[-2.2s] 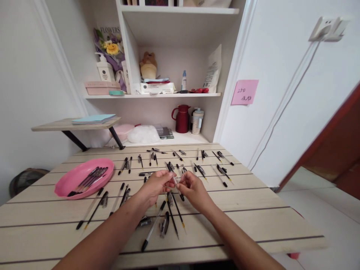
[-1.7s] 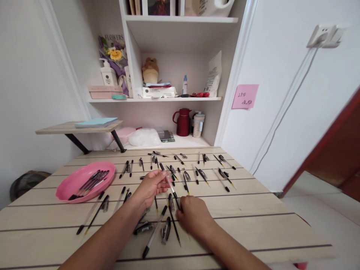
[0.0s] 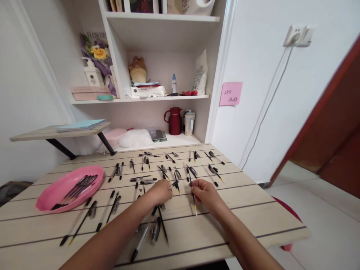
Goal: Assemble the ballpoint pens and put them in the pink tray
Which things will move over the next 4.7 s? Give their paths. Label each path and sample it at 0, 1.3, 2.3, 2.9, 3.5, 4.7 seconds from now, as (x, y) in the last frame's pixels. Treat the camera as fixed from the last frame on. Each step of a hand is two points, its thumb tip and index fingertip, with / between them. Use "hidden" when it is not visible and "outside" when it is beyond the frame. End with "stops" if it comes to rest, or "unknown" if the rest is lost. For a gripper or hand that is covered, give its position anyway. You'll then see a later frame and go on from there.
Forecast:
clear pen barrel with black grip: (173, 185) (180, 194) (161, 177) (163, 181) (165, 183) (165, 185)
black ink refill: (193, 193) (209, 175) (166, 167) hidden hidden hidden
small silver pen tip: hidden hidden hidden (173, 169) (174, 170) (171, 180)
left hand: (172, 196)/(171, 196) (184, 200)/(188, 194) (165, 177)/(169, 172) (166, 183)/(169, 179) (167, 185)/(171, 181) (168, 188)/(172, 183)
right hand: (192, 190)/(190, 188) (210, 174)/(210, 173) (178, 194)/(177, 195) (176, 170)/(175, 170) (175, 174)/(173, 166) (172, 181)/(173, 179)

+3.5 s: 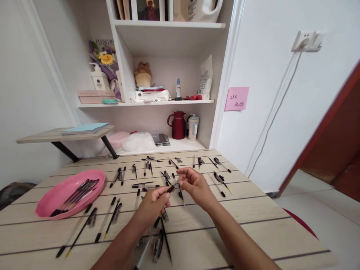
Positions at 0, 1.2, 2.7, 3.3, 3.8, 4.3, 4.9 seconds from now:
clear pen barrel with black grip: (168, 191) (169, 194) (168, 193) (159, 186) (161, 189) (169, 189) (169, 191)
clear pen cap with black clip: (164, 214) (164, 214) (164, 214) (167, 207) (181, 180) (181, 180) (180, 183)
small silver pen tip: (178, 178) (175, 189) (175, 186) (167, 178) (168, 183) hidden hidden
left hand: (170, 194)/(174, 189) (172, 197)/(176, 192) (168, 195)/(173, 189) (161, 189)/(163, 184) (163, 191)/(165, 187) (167, 194)/(172, 188) (166, 196)/(171, 191)
right hand: (179, 183)/(178, 173) (176, 190)/(177, 188) (174, 189)/(176, 189) (173, 211)/(169, 201) (181, 186)/(181, 181) (180, 180)/(181, 177) (178, 184)/(177, 181)

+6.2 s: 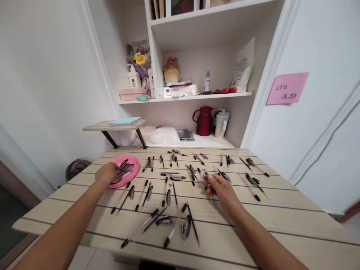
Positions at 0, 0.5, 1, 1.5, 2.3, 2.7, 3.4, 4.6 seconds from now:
clear pen barrel with black grip: (175, 225) (175, 225) (179, 219) (179, 219) (174, 210) (172, 195) (191, 188) (196, 186)
black ink refill: (193, 224) (193, 224) (193, 224) (195, 229) (195, 210) (206, 196) (205, 191) (211, 174)
left hand: (119, 172)/(118, 171) (154, 196)/(157, 194) (172, 231)/(176, 231) (173, 233)/(176, 230) (170, 223)/(171, 213) (175, 201)/(175, 201) (193, 194)/(193, 192) (196, 192)/(197, 191)
right hand: (208, 176)/(204, 179) (198, 191)/(197, 193) (194, 218)/(190, 218) (196, 219)/(190, 216) (210, 225)/(201, 211) (221, 202)/(215, 200) (206, 195)/(202, 190) (209, 175)/(206, 175)

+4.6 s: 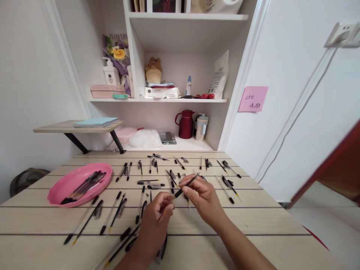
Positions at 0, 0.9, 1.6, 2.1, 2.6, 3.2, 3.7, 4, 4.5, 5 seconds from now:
clear pen barrel with black grip: (174, 197) (150, 186) (154, 188) (160, 192) (165, 196) (166, 197) (167, 196) (167, 193) (171, 178) (172, 183)
black ink refill: (188, 183) (152, 172) (158, 173) hidden hidden hidden hidden hidden hidden hidden
small silver pen tip: (158, 248) (158, 248) (168, 207) (175, 181) (174, 180) (173, 188) (173, 185) (174, 180) (178, 167) (179, 173)
left hand: (172, 205)/(174, 203) (153, 193)/(153, 191) (157, 196)/(157, 192) (163, 200)/(163, 198) (167, 203)/(168, 202) (167, 204)/(168, 203) (167, 204)/(167, 203) (169, 200)/(167, 198) (172, 185)/(170, 185) (171, 189)/(171, 190)
right hand: (186, 185)/(183, 185) (157, 261)/(158, 236) (163, 254)/(161, 256) (178, 191)/(176, 187) (177, 178)/(175, 177) (174, 187)/(176, 187) (175, 184)/(174, 182) (175, 178)/(173, 177) (179, 168)/(179, 168) (180, 173)/(179, 174)

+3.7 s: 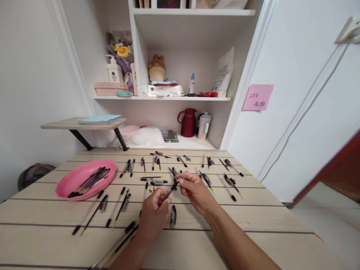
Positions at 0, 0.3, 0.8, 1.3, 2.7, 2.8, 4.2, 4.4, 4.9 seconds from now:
clear pen barrel with black grip: (170, 192) (170, 189) (174, 175) (175, 179) (173, 176) (174, 177) (129, 159) (98, 167) hidden
clear pen cap with black clip: (173, 216) (173, 216) (173, 216) (173, 216) (190, 162) (192, 162) (141, 152) (106, 162) hidden
small silver pen tip: (177, 181) (177, 177) (181, 164) (182, 170) (181, 168) (182, 169) hidden hidden hidden
left hand: (170, 200)/(171, 198) (172, 196)/(170, 194) (175, 182)/(173, 181) (174, 186)/(174, 186) (171, 181)/(172, 182) (172, 183)/(173, 183) (125, 164)/(128, 161) (92, 169)/(96, 167) (107, 181)/(110, 184)
right hand: (179, 180)/(177, 179) (178, 175)/(176, 174) (182, 165)/(182, 166) (183, 170)/(182, 171) (193, 163)/(190, 159) (193, 163)/(192, 157) (181, 172)/(176, 175) (178, 175)/(173, 180) (172, 183)/(171, 188)

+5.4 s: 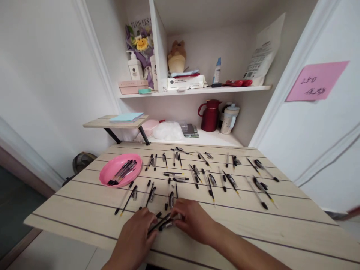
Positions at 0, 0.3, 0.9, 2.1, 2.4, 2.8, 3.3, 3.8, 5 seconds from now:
clear pen barrel with black grip: (156, 218) (155, 219) (154, 219) (154, 206) (152, 201) (158, 204) (157, 205) (158, 207) (153, 201)
black ink refill: (160, 222) (160, 222) (160, 222) (167, 206) (175, 197) (178, 183) (179, 183) (167, 196) (159, 192)
clear pen cap with black clip: (166, 224) (166, 225) (179, 222) (182, 221) stops
left hand: (152, 233)/(156, 229) (151, 230)/(155, 225) (149, 225)/(149, 224) (160, 214)/(158, 219) (158, 206)/(159, 211) (161, 206)/(162, 213) (160, 208)/(161, 215) (160, 209)/(164, 210) (155, 203)/(158, 201)
right hand: (176, 224)/(173, 221) (174, 229)/(172, 225) (189, 222)/(187, 223) (171, 206)/(171, 204) (182, 187)/(182, 191) (187, 174)/(186, 177) (189, 173)/(188, 175) (169, 194)/(166, 192) (171, 218)/(168, 218)

